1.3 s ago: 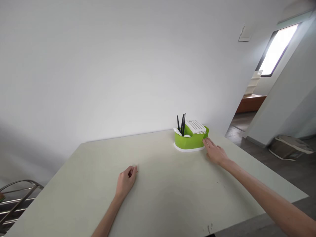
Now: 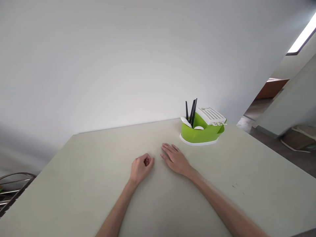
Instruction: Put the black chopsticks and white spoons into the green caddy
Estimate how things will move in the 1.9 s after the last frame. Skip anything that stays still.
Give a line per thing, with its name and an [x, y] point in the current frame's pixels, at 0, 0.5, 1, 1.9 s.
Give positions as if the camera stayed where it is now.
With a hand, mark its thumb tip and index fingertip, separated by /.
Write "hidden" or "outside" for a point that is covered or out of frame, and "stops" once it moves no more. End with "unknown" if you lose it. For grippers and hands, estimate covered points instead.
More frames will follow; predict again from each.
left hand: [152, 158]/[146, 164] [142, 153]/[133, 161] [141, 151]/[133, 160] [138, 153]/[130, 162]
right hand: [163, 155]/[160, 148] [172, 147]/[172, 154] [170, 152]/[179, 158] [173, 158]/[178, 159]

